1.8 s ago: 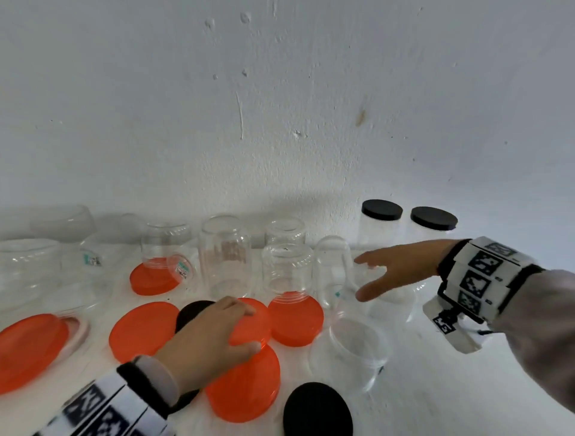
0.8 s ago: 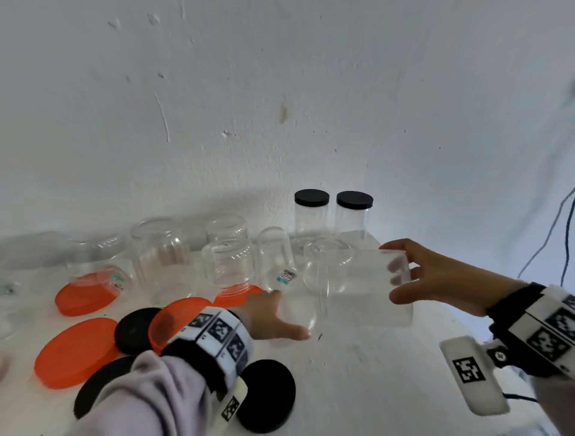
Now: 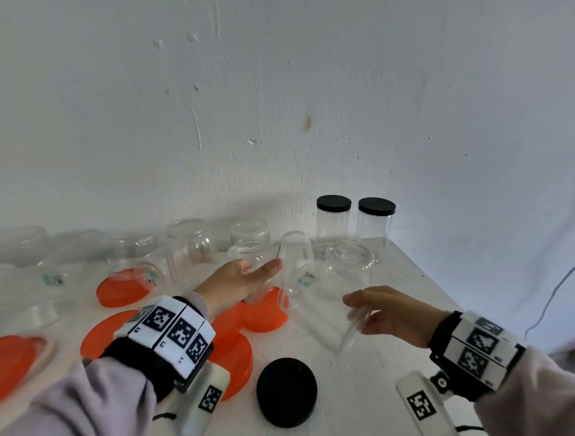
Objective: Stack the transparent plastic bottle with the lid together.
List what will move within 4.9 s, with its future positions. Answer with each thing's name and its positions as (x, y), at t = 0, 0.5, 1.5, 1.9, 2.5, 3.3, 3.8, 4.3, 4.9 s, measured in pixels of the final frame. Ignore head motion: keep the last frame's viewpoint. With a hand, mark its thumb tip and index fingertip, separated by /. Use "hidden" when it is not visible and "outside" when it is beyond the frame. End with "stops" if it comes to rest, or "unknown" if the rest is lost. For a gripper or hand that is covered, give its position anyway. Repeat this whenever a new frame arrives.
clear plastic tub: (325, 315) (322, 318) (323, 330) (317, 332) stops
clear round lid: (264, 272) (298, 276) (324, 292) (320, 294) stops
left hand: (279, 259)/(255, 270) (305, 279)/(269, 254) (346, 321)/(313, 255) (325, 344)/(306, 284) (328, 336)/(299, 284) (328, 338)/(298, 282) (328, 338)/(299, 283) (329, 338)/(300, 284) (328, 340)/(303, 285)
right hand: (346, 307)/(348, 311) (329, 350)/(327, 297) (329, 353)/(327, 292) (333, 321)/(322, 256) (304, 328)/(296, 274) (316, 332)/(288, 272) (322, 332)/(289, 272) (314, 334)/(289, 272) (307, 324)/(297, 272)

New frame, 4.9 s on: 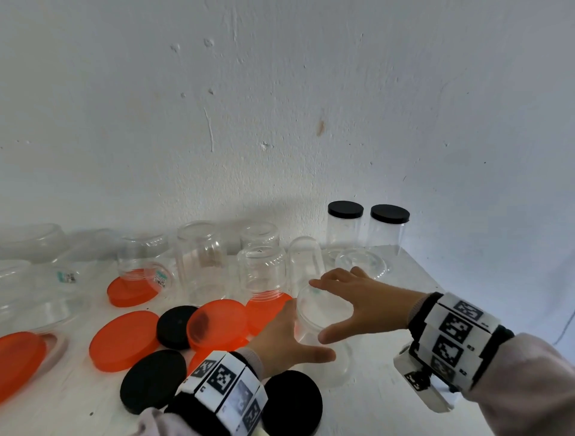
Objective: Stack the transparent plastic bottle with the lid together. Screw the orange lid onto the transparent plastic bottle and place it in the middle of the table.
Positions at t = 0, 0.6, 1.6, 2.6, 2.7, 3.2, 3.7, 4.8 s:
clear plastic tub: (326, 343) (333, 341) (322, 324) stops
clear round lid: (329, 307) (335, 305) (323, 295) stops
short clear jar: (361, 271) (361, 271) (373, 272) (189, 265) (159, 292) (28, 393) outside outside
orange lid: (218, 325) (218, 325) (211, 322) (101, 293) (63, 296) outside outside outside
left hand: (337, 352)/(313, 293) (347, 345)/(308, 270) (270, 327)/(249, 283) (126, 290)/(139, 277) (91, 290)/(111, 280) outside/(22, 302) outside/(8, 329) outside/(32, 343)
right hand: (316, 335)/(306, 279) (338, 280)/(355, 245) (358, 291)/(375, 241) (219, 304)/(242, 223) (185, 328)/(217, 247) (59, 418)/(112, 343) outside/(83, 350) outside/(17, 334)

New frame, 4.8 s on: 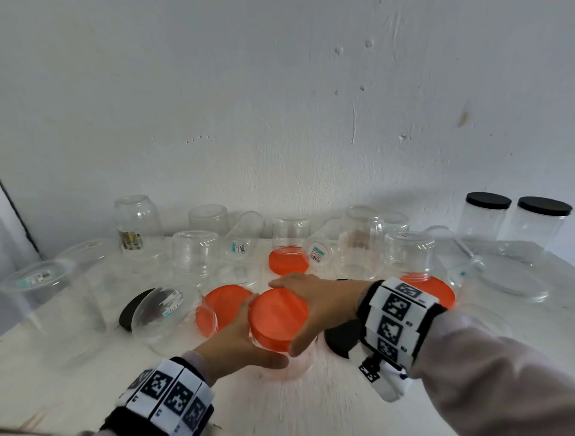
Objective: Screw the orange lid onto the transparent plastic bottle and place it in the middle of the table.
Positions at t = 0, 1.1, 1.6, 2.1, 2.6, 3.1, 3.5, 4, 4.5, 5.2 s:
left hand: (286, 368)/(260, 291) (292, 364)/(274, 298) (293, 363)/(275, 301) (292, 361)/(275, 302) (293, 363)/(275, 302) (293, 361)/(275, 302) (293, 361)/(274, 300) (294, 362)/(274, 300) (294, 361)/(273, 299) (298, 366)/(274, 300)
right hand: (285, 353)/(266, 281) (274, 350)/(268, 284) (250, 343)/(278, 294) (255, 339)/(280, 290) (254, 329)/(279, 290) (259, 343)/(271, 291) (267, 346)/(264, 291) (261, 344)/(266, 291) (263, 347)/(272, 293) (257, 332)/(280, 281)

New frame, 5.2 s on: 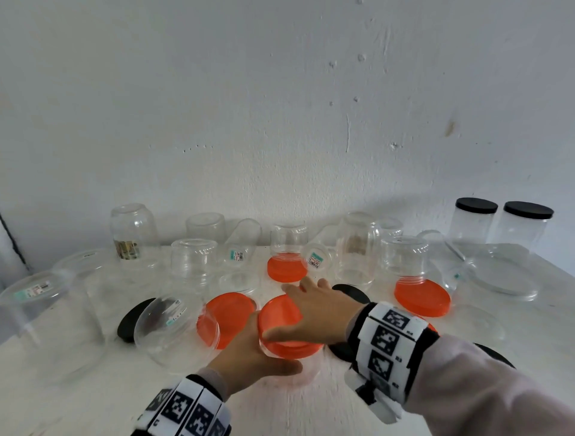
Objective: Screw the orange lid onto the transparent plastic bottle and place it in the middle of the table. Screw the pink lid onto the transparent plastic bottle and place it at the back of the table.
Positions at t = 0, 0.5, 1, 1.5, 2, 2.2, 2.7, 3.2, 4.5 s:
short clear jar: (292, 356) (295, 350) (331, 278) (366, 269) stops
orange lid: (292, 325) (296, 317) (330, 250) (370, 244) (366, 250) stops
tall clear jar: (357, 247) (361, 243) (382, 234) (460, 196) (451, 196) (428, 198) (372, 241) (364, 272) (293, 311)
pink lid: hidden hidden hidden (259, 296) (259, 296) (258, 300) (257, 309) (255, 309) (256, 239)
left hand: (304, 370)/(277, 305) (313, 357)/(275, 285) (350, 269)/(306, 237) (390, 262)/(353, 236) (373, 265)/(338, 235) (328, 268)/(323, 252) (250, 327)/(259, 299) (248, 318)/(251, 301) (271, 223)/(254, 211)
right hand: (263, 336)/(282, 286) (342, 240)/(367, 208) (366, 230)/(393, 191) (452, 199)/(488, 154) (452, 214)/(475, 165) (430, 217)/(462, 177) (381, 257)/(389, 213) (376, 286)/(384, 256) (294, 370)/(303, 302)

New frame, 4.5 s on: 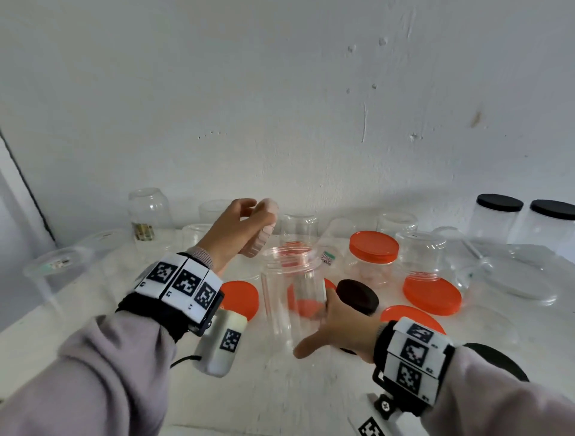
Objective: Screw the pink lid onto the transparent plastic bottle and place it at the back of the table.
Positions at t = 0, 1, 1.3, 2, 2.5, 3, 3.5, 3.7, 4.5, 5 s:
tall clear jar: (294, 301) (290, 311) stops
pink lid: (260, 228) (292, 266) (288, 266) (282, 265) (278, 266) (278, 268) stops
left hand: (276, 212)/(261, 200) (311, 277)/(294, 228) (304, 292)/(281, 220) (297, 319)/(281, 261) stops
right hand: (291, 358)/(307, 293) (281, 333)/(303, 257) (289, 339)/(304, 259) (274, 288)/(255, 242) (295, 290)/(246, 257) (288, 299)/(244, 261) (274, 298)/(254, 246) (264, 290)/(262, 251) (274, 292)/(259, 249) (279, 289)/(259, 249)

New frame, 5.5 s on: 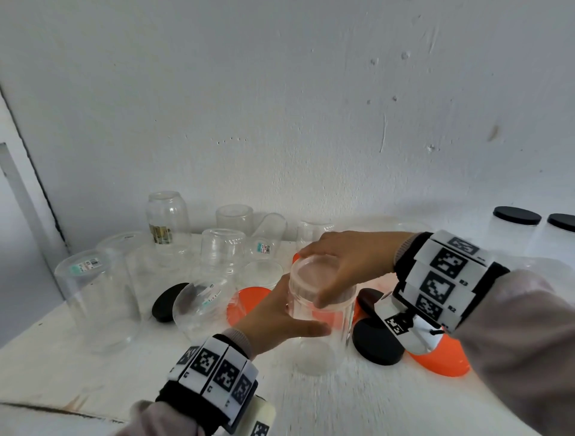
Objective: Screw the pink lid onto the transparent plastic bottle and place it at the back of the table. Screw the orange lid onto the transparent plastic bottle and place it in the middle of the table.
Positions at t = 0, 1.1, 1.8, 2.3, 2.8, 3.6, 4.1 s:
tall clear jar: (320, 324) (311, 305) (302, 232) (306, 215) (305, 219) stops
pink lid: (322, 278) (301, 260) (298, 194) (309, 189) (305, 195) stops
small clear jar: (315, 232) (316, 236) (318, 234) (362, 191) (371, 211) (364, 229) (357, 253)
orange lid: hidden (314, 262) (314, 262) (314, 262) (314, 262) (314, 265) (297, 247)
left hand: (329, 330)/(316, 273) (319, 308)/(292, 258) (317, 220)/(283, 198) (322, 212)/(289, 192) (320, 217)/(287, 206) (329, 275)/(299, 255) (313, 249)/(277, 240)
right hand: (307, 302)/(294, 253) (309, 221)/(327, 214) (306, 229)/(327, 216) (354, 184)/(383, 180) (365, 215)/(384, 192) (366, 236)/(383, 208) (357, 263)/(371, 225)

